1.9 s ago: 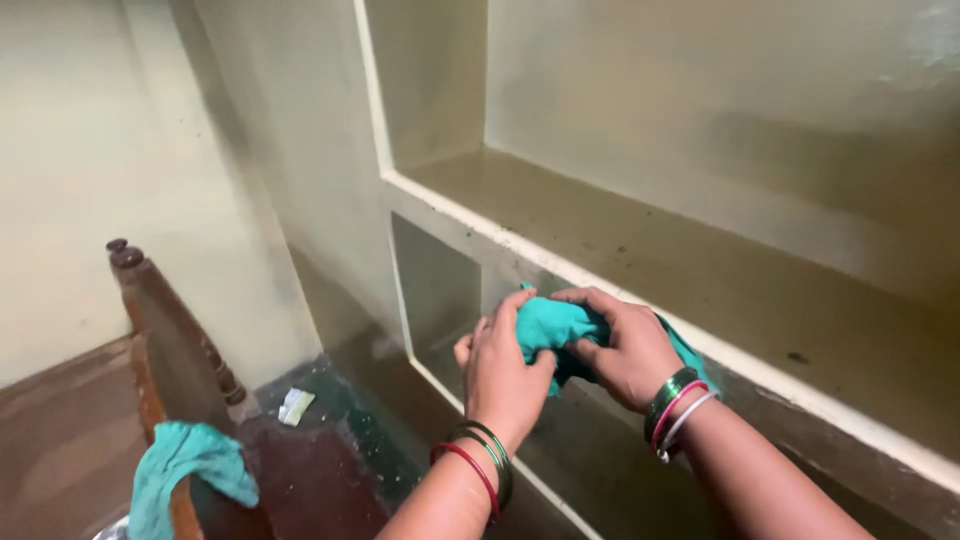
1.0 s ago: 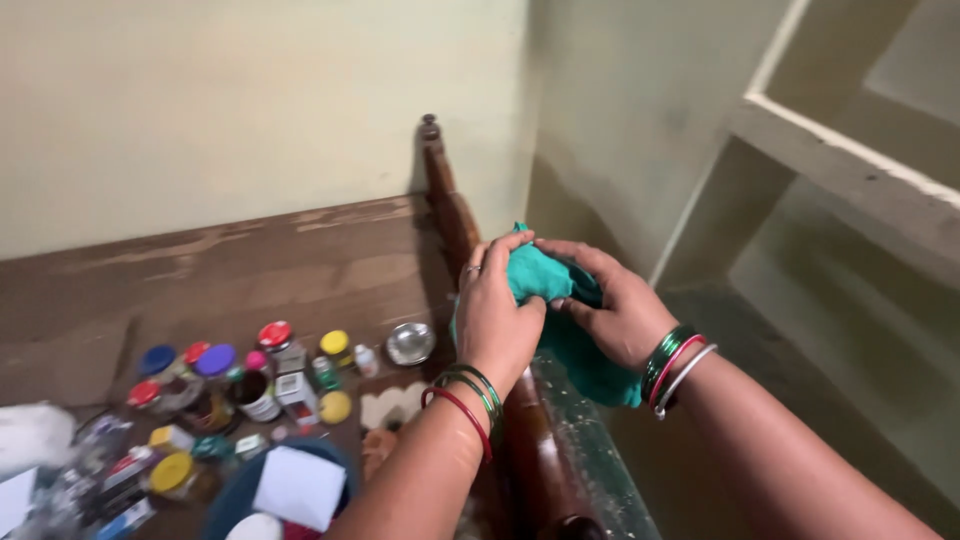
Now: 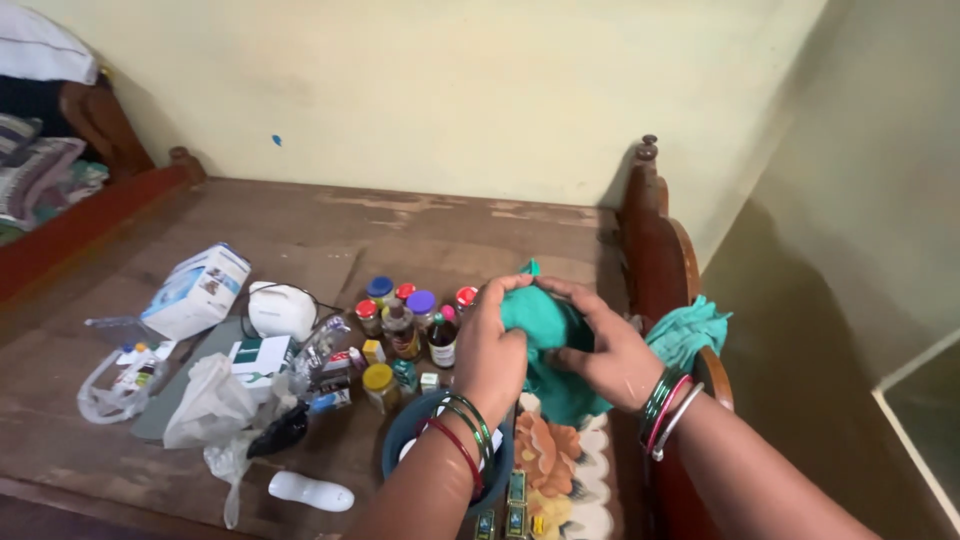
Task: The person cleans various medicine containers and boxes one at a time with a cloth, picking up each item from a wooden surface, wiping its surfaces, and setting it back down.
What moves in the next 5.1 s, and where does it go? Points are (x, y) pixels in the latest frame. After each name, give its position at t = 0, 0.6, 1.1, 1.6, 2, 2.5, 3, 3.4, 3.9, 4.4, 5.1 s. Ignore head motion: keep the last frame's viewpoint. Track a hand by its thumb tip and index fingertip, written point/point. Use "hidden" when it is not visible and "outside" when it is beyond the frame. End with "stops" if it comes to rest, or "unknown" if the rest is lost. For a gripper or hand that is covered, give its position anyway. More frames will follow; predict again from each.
teal cleaning cloth: (547, 342) (536, 364) (419, 309) (356, 305) (390, 307) (415, 336) (424, 360) (421, 366) (422, 346) (399, 261) (360, 191)
clear jar with ribbed yellow lid: (381, 387) (381, 387) (381, 387) (381, 387) (381, 387) (381, 387) (381, 387) (414, 370) (409, 336) (375, 256) (349, 172)
left hand: (511, 333)/(518, 281) (504, 347)/(500, 293) (392, 281)/(381, 246) (333, 268)/(327, 249) (371, 284)/(379, 267) (396, 339)/(401, 311) (393, 368)/(400, 334) (397, 381)/(411, 347) (418, 341)/(409, 319) (389, 266)/(386, 236) (371, 186)/(374, 155)
right hand: (552, 361)/(542, 281) (527, 375)/(519, 300) (412, 298)/(416, 258) (356, 288)/(372, 251) (367, 294)/(383, 252) (415, 326)/(424, 306) (431, 355)/(449, 339) (427, 363)/(444, 344) (424, 341)/(440, 326) (392, 265)/(396, 250) (370, 181)/(366, 164)

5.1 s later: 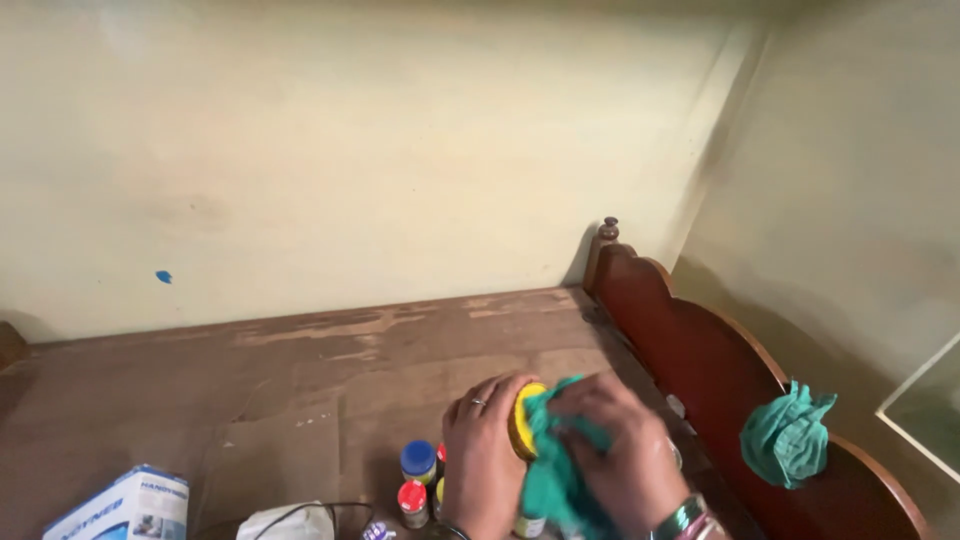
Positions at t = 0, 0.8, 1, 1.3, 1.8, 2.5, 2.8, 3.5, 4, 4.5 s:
teal cleaning cloth: (559, 457) (597, 479) (587, 470) (595, 473) (575, 494) (594, 451) (628, 417) (536, 382) stops
clear jar with ribbed yellow lid: (519, 424) (540, 437) (546, 439) (546, 433) (543, 427) (512, 430) (503, 435) (488, 420) (479, 408) (479, 408)
left hand: (540, 430)/(533, 381) (552, 461)/(554, 382) (549, 458)/(565, 387) (556, 452)/(562, 381) (544, 445)/(553, 376) (542, 422)/(509, 383) (482, 380)/(476, 376) (501, 380)/(524, 400) (494, 356)/(516, 375) (490, 359)/(510, 363)
right hand: (562, 434)/(554, 410) (600, 453)/(586, 422) (578, 456)/(567, 420) (588, 440)/(587, 405) (568, 477)/(557, 449) (615, 395)/(614, 376) (662, 365)/(670, 350) (525, 409)/(550, 358) (523, 408)/(549, 364) (519, 416)/(547, 384)

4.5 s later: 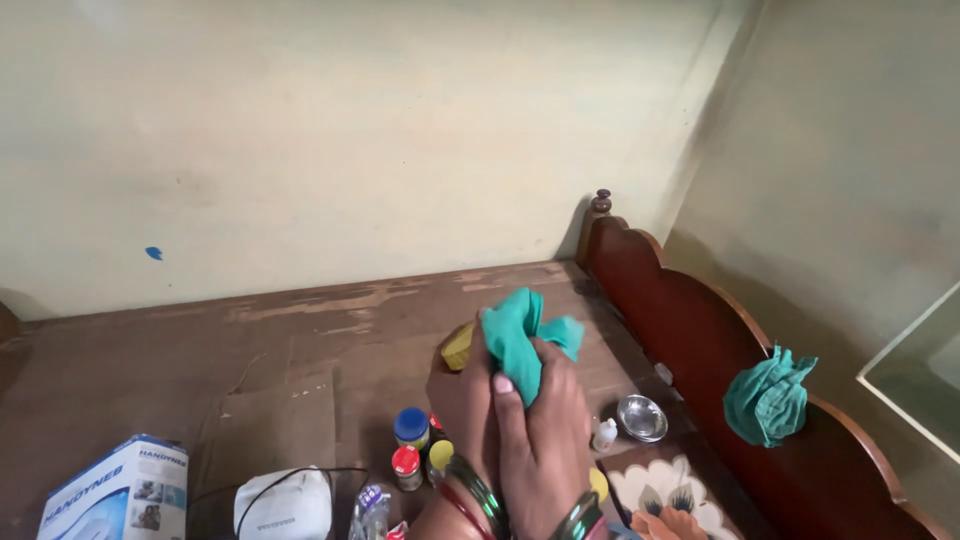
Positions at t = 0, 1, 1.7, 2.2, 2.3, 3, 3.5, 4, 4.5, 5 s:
teal cleaning cloth: (522, 337) (590, 355) (544, 335) (594, 334) (590, 357) (546, 370) (548, 358) (557, 330) (576, 402) (582, 359)
clear jar with ribbed yellow lid: (471, 364) (522, 376) (503, 377) (562, 385) (539, 383) (510, 382) (515, 381) (521, 377) (527, 401) (510, 379)
left hand: (482, 319)/(500, 323) (479, 327)/(486, 336) (504, 331)/(513, 346) (614, 380)/(557, 334) (586, 359)/(545, 338) (496, 339)/(497, 333) (497, 336)/(508, 333) (505, 325)/(514, 329) (486, 328)/(535, 345) (507, 324)/(501, 331)
right hand: (508, 370)/(535, 343) (558, 335)/(562, 330) (558, 316)/(562, 301) (618, 305)/(588, 317) (617, 303)/(573, 314) (550, 322)/(534, 341) (550, 322)/(523, 356) (559, 336)/(544, 337) (562, 333)/(523, 373) (550, 354)/(541, 351)

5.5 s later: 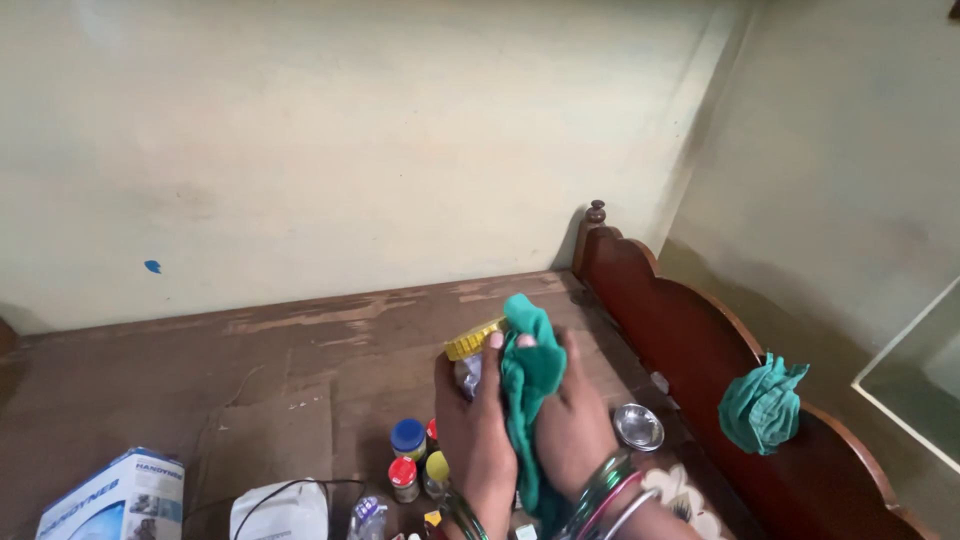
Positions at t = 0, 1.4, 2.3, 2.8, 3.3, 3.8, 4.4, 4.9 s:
teal cleaning cloth: (530, 375) (504, 372) (550, 384) (524, 394) (528, 424) (567, 418) (554, 402) (543, 411)
clear jar with ribbed yellow lid: (485, 375) (465, 367) (521, 434) (472, 392) (474, 407) (473, 375) (521, 438) (519, 445)
left hand: (486, 342)/(478, 341) (455, 337)/(482, 339) (494, 371)/(519, 383) (461, 356)/(493, 376) (450, 363)/(488, 375) (452, 336)/(467, 342) (497, 382)/(504, 380) (492, 390)/(504, 396)
right hand: (529, 369)/(563, 326) (524, 373)/(541, 339) (559, 382)/(537, 384) (544, 427)/(557, 373) (545, 460)/(523, 428) (579, 454)/(542, 419) (547, 368)/(537, 383) (531, 360)/(535, 374)

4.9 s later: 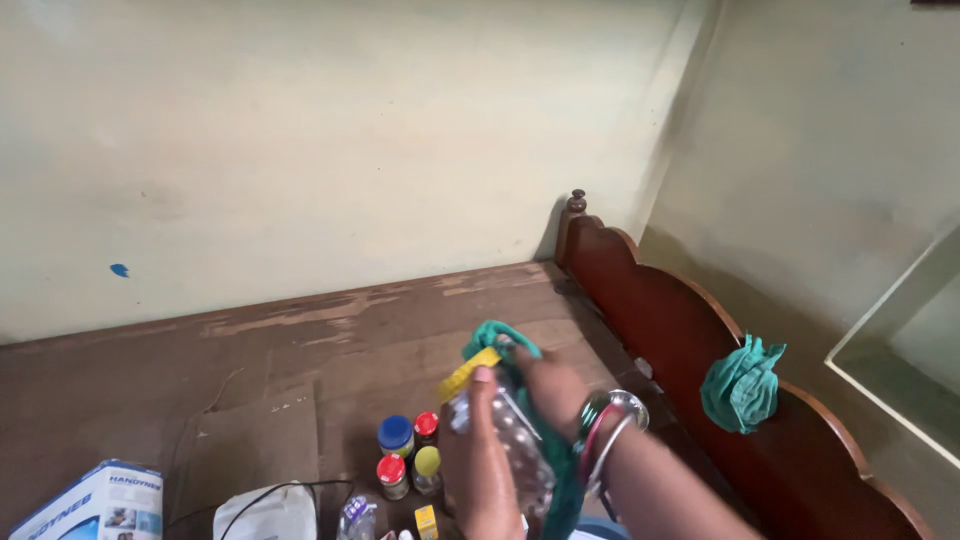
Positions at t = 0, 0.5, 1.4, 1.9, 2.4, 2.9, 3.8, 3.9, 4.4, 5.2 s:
teal cleaning cloth: (528, 393) (547, 414) (548, 442) (568, 357) (537, 373) (521, 372) (487, 353) (503, 348) (520, 350) (479, 377)
clear jar with ribbed yellow lid: (504, 428) (505, 424) (501, 405) (493, 386) (499, 415) (490, 424) (455, 386) (474, 399) (508, 405) (501, 411)
left hand: (476, 374)/(489, 380) (486, 364)/(503, 381) (452, 348)/(504, 360) (454, 334)/(477, 328) (479, 362)/(483, 351) (461, 375)/(470, 371) (463, 355)/(464, 348) (470, 363)/(471, 357) (544, 430)/(512, 364) (532, 422)/(490, 363)
right hand: (515, 342)/(520, 356) (529, 345)/(537, 364) (536, 360)/(482, 396) (538, 368)/(545, 353) (535, 347)/(533, 359) (517, 359)/(522, 375) (497, 385)/(513, 356) (491, 388)/(513, 339) (568, 353)/(552, 359) (488, 413)/(480, 371)

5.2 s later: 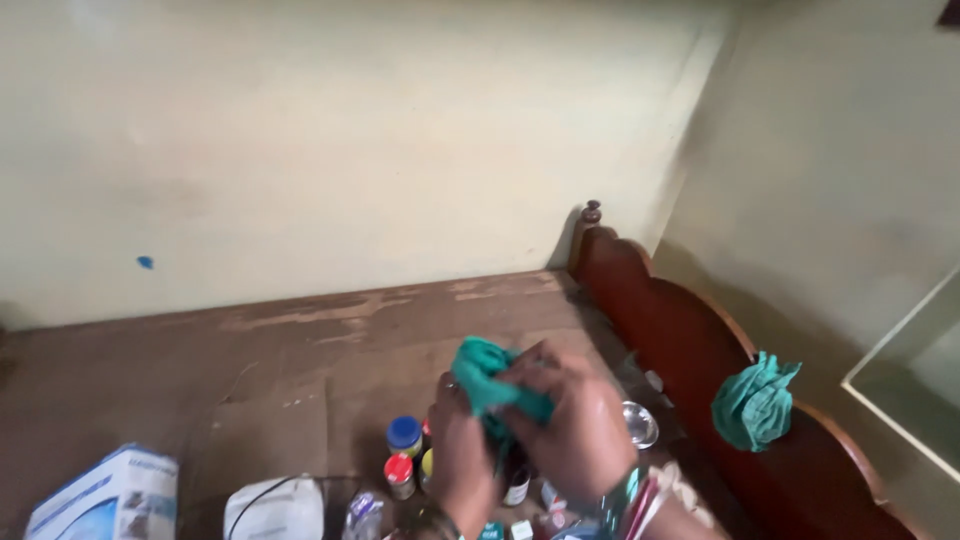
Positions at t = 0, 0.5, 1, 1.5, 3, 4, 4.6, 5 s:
teal cleaning cloth: (492, 384) (516, 380) (513, 431) (542, 419) (578, 475) (654, 510) (687, 535) outside
clear jar with ribbed yellow lid: (512, 419) (508, 423) (501, 423) (495, 423) (527, 419) (626, 435) (674, 468) (692, 481)
left hand: (542, 432)/(501, 372) (537, 446)/(492, 380) (503, 424)/(491, 387) (512, 441)/(488, 379) (510, 393)/(496, 380) (668, 435)/(615, 406) (690, 488)/(662, 441) (697, 493)/(680, 457)
right hand: (500, 420)/(493, 378) (512, 395)/(527, 377) (505, 430)/(519, 401) (533, 400)/(552, 383) (612, 421)/(547, 428) (650, 501)/(662, 446) (678, 513)/(691, 482) (692, 522)/(716, 500)

